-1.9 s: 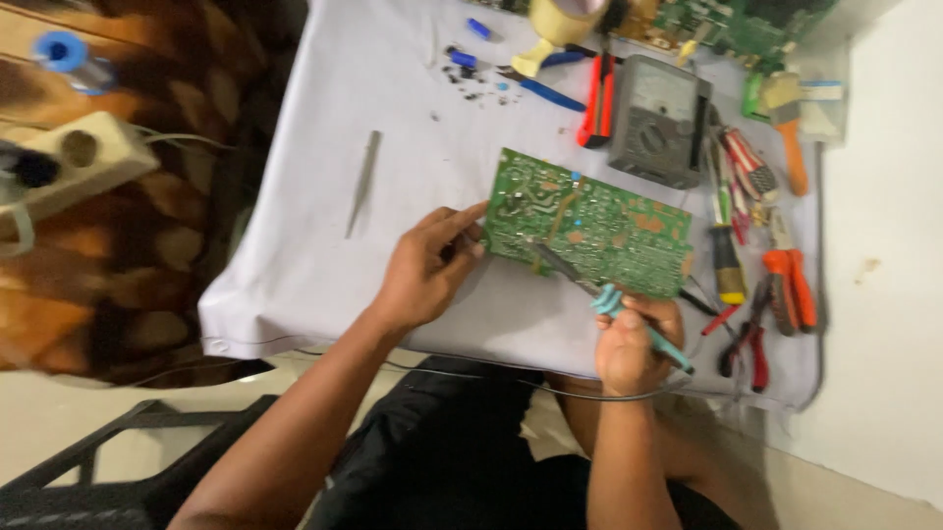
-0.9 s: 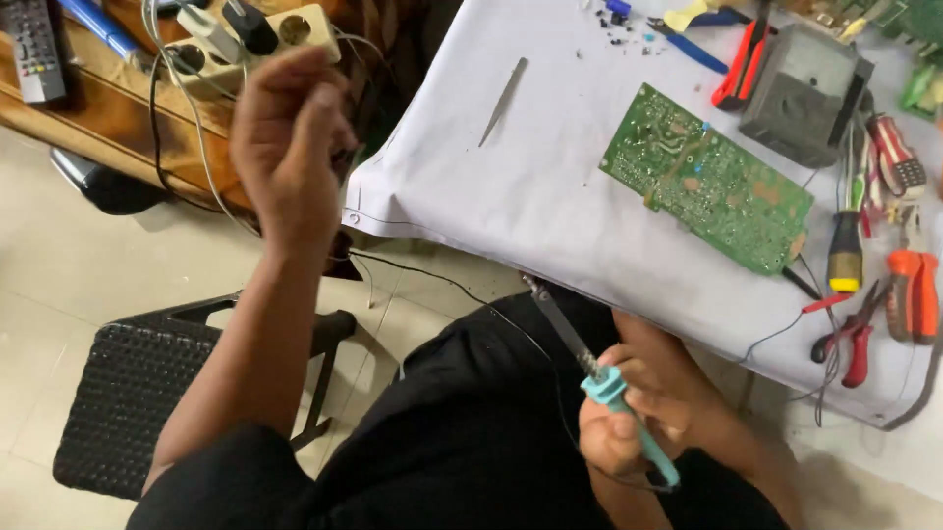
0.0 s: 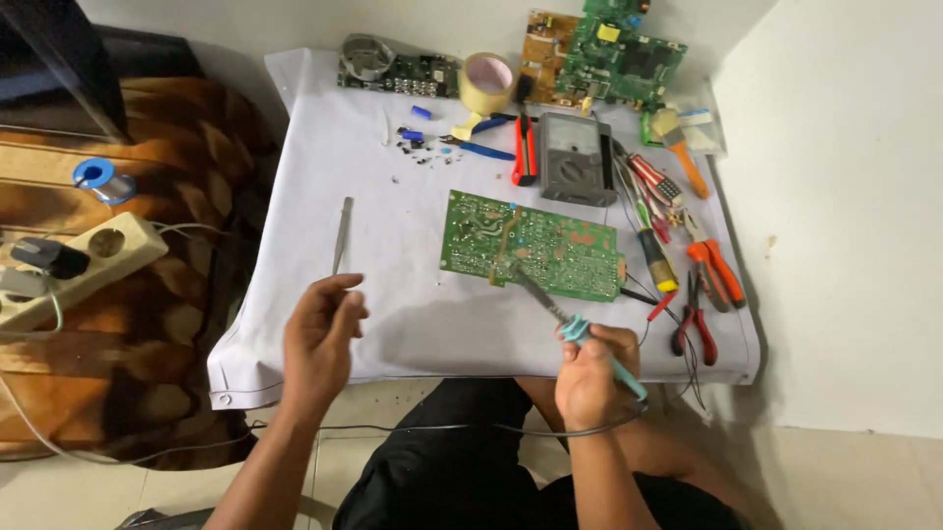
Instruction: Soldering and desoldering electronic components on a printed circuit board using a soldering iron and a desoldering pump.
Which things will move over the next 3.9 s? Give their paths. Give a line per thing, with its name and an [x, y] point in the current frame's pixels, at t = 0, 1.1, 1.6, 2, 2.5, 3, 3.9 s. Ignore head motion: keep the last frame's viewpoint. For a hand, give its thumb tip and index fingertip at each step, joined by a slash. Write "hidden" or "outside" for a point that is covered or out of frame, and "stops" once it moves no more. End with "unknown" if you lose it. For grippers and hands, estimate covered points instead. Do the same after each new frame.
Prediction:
soldering iron with teal handle: [575, 330] [564, 294] [563, 295] [557, 294] [549, 295] stops
left hand: [355, 298]/[359, 280] [437, 270]/[437, 236] [440, 269]/[439, 238] [442, 269]/[439, 243] [443, 268]/[440, 248] stops
right hand: [589, 342]/[593, 334] [576, 301]/[577, 295] [575, 302]/[577, 297] [569, 300]/[569, 293] [561, 301]/[560, 294] stops

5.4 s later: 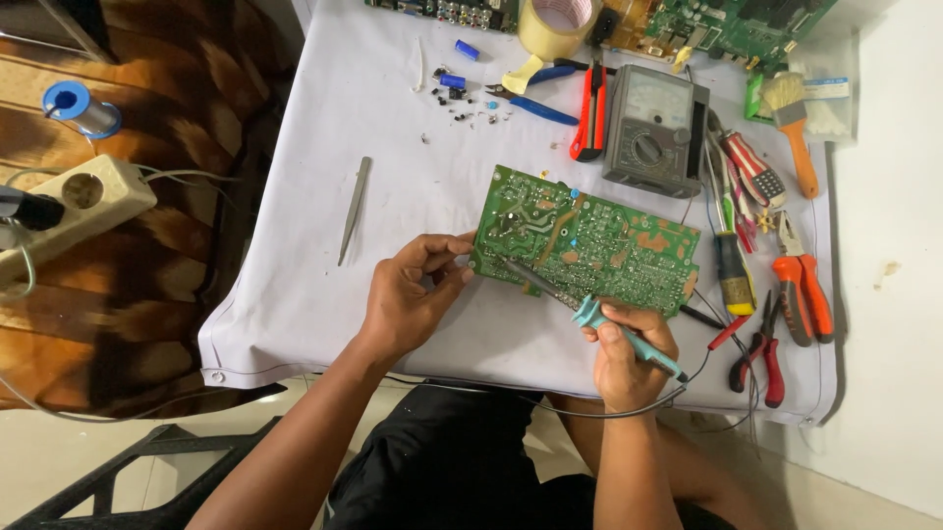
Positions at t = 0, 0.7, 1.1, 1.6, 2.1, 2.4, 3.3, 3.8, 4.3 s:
soldering iron with teal handle: [589, 312] [590, 314] [590, 315] [594, 315] [600, 316] [609, 317] hidden hidden hidden
left hand: [468, 277]/[467, 256] [470, 277]/[468, 255] [470, 276]/[469, 255] [467, 276]/[467, 256] [468, 277]/[466, 257] [466, 276]/[464, 255] outside outside outside
right hand: [602, 325]/[603, 314] [604, 324]/[604, 315] [604, 326]/[605, 316] [607, 324]/[608, 316] [616, 326]/[616, 314] [630, 330]/[628, 318] unknown

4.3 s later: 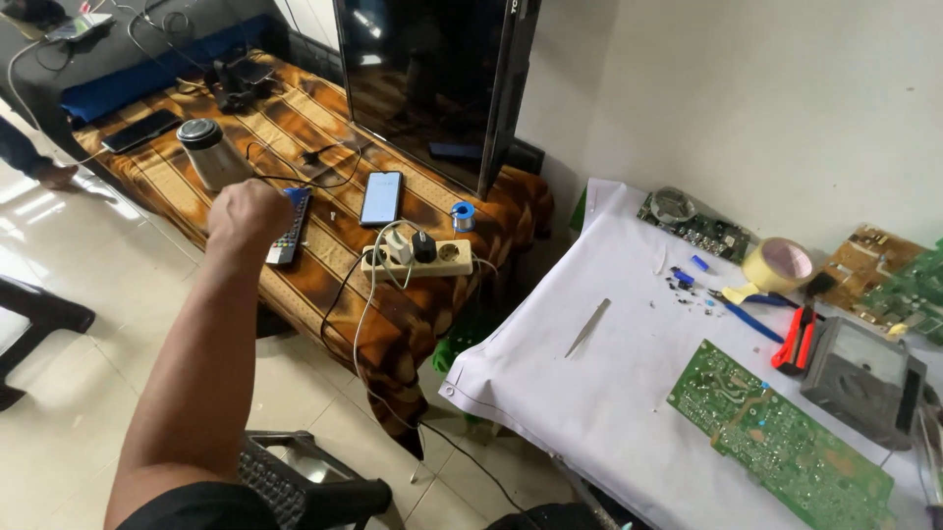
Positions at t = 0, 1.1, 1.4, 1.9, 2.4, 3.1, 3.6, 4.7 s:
soldering iron with teal handle: hidden outside outside outside outside outside [797, 498] [776, 490]
blue and yellow desoldering pump: [292, 197] [579, 375] [602, 417] outside outside [673, 395] [688, 357] [670, 366]
left hand: [277, 204]/[266, 220] [552, 375]/[546, 353] [569, 418]/[572, 410] outside outside [645, 408]/[653, 405] [665, 379]/[666, 353] [671, 408]/[660, 374]
right hand: [587, 513]/[572, 511] outside outside outside outside outside [818, 512]/[812, 502] [795, 507]/[791, 498]

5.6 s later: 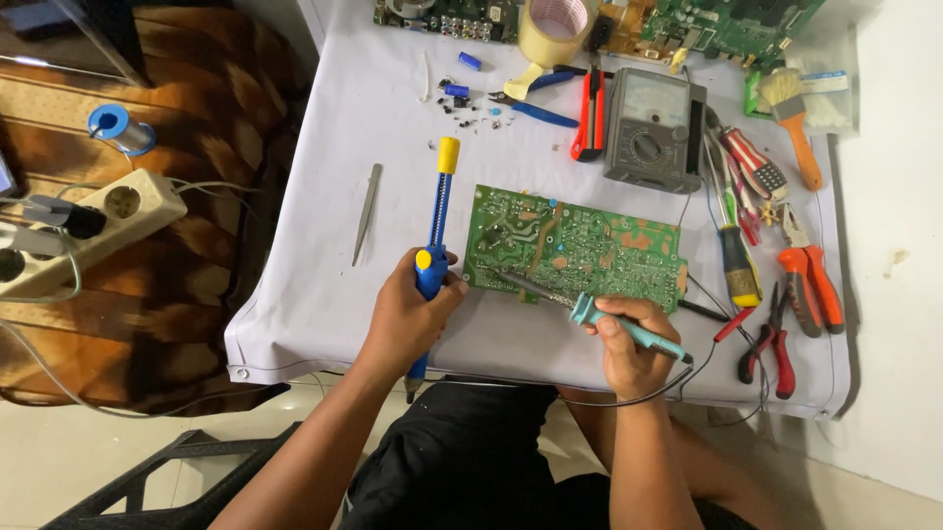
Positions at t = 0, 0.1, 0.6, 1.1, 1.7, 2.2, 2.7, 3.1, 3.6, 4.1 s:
soldering iron with teal handle: [585, 311] [584, 310] [583, 312] [582, 311] [581, 311] [583, 312] [623, 302] [701, 355] [590, 406] [619, 327]
blue and yellow desoldering pump: [430, 266] [425, 268] [391, 249] [435, 238] [451, 235] [459, 239] [405, 243] [471, 423] [546, 461] [395, 257]
left hand: [466, 292]/[451, 261] [463, 282]/[442, 253] [376, 298]/[391, 189] [447, 273]/[432, 182] [468, 270]/[448, 179] [473, 272]/[458, 183] [430, 283]/[392, 175] [498, 490]/[487, 401] outside/[530, 438] [441, 272]/[423, 250]
right hand: [602, 318]/[599, 309] [600, 319]/[598, 310] [600, 315]/[596, 306] [596, 314]/[594, 305] [593, 317]/[591, 306] [596, 315]/[592, 307] [648, 313]/[640, 300] [743, 391]/[733, 376] [633, 442]/[623, 403] [636, 346]/[642, 333]

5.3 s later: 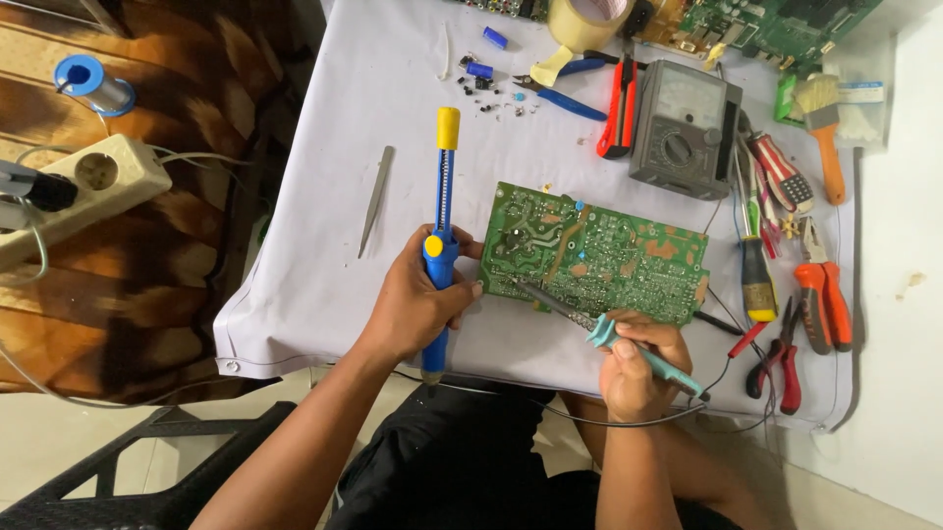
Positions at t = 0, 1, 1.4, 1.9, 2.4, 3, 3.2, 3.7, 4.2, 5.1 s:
soldering iron with teal handle: [603, 331] [618, 329] [601, 441] [558, 481] [538, 456] [543, 470] [541, 473] [531, 474] [513, 511] outside
blue and yellow desoldering pump: [441, 253] [436, 251] [423, 202] [434, 197] stops
left hand: [477, 291]/[469, 238] [478, 289]/[464, 238] [423, 243]/[395, 168] [337, 271]/[341, 232] [417, 484]/[424, 472] [396, 473]/[422, 477] [340, 417]/[337, 354] [332, 412]/[349, 366] [298, 419]/[324, 379] [355, 416]/[321, 399]
right hand: [620, 346]/[621, 337] [641, 343]/[638, 333] [627, 480]/[630, 452] [590, 503]/[579, 490] [564, 455]/[555, 471] [569, 483]/[560, 469] [570, 491]/[557, 478] [552, 509]/[556, 473] outside/[533, 528] outside

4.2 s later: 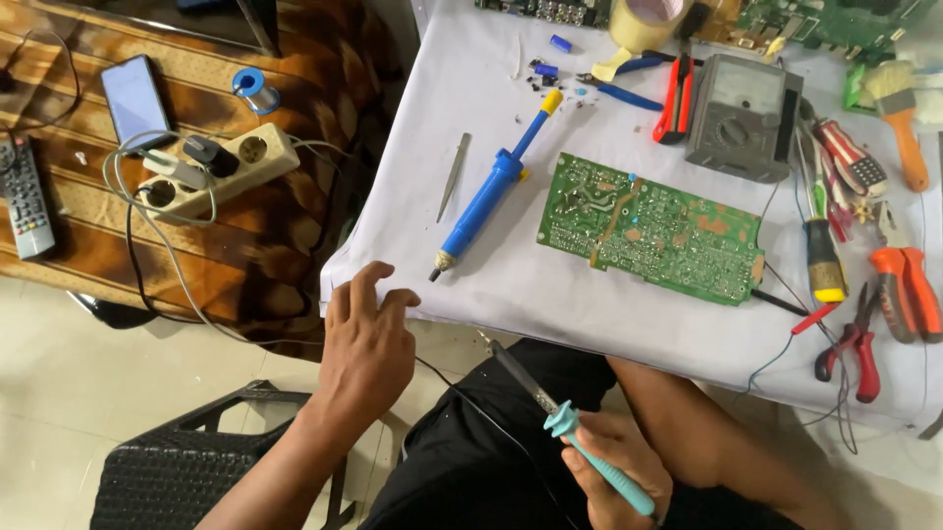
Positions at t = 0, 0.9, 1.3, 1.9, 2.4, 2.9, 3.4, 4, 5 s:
soldering iron with teal handle: [561, 421] [557, 442] [620, 407] [632, 409] [638, 415] [681, 408] [681, 299] [677, 292] [654, 277]
left hand: [387, 330]/[409, 301] [433, 324]/[408, 306] [447, 329]/[412, 346] [470, 342]/[447, 343] [495, 322]/[479, 310] [504, 315]/[493, 299] [536, 232]/[545, 191] [537, 231]/[546, 183] [537, 229]/[550, 192]
right hand: [569, 450]/[578, 434] [566, 472]/[576, 463] [649, 419]/[636, 410] [661, 421]/[647, 443] [672, 427]/[652, 417] [709, 443]/[708, 424] [681, 313]/[697, 304] [696, 302]/[700, 294] [670, 287]/[674, 278]

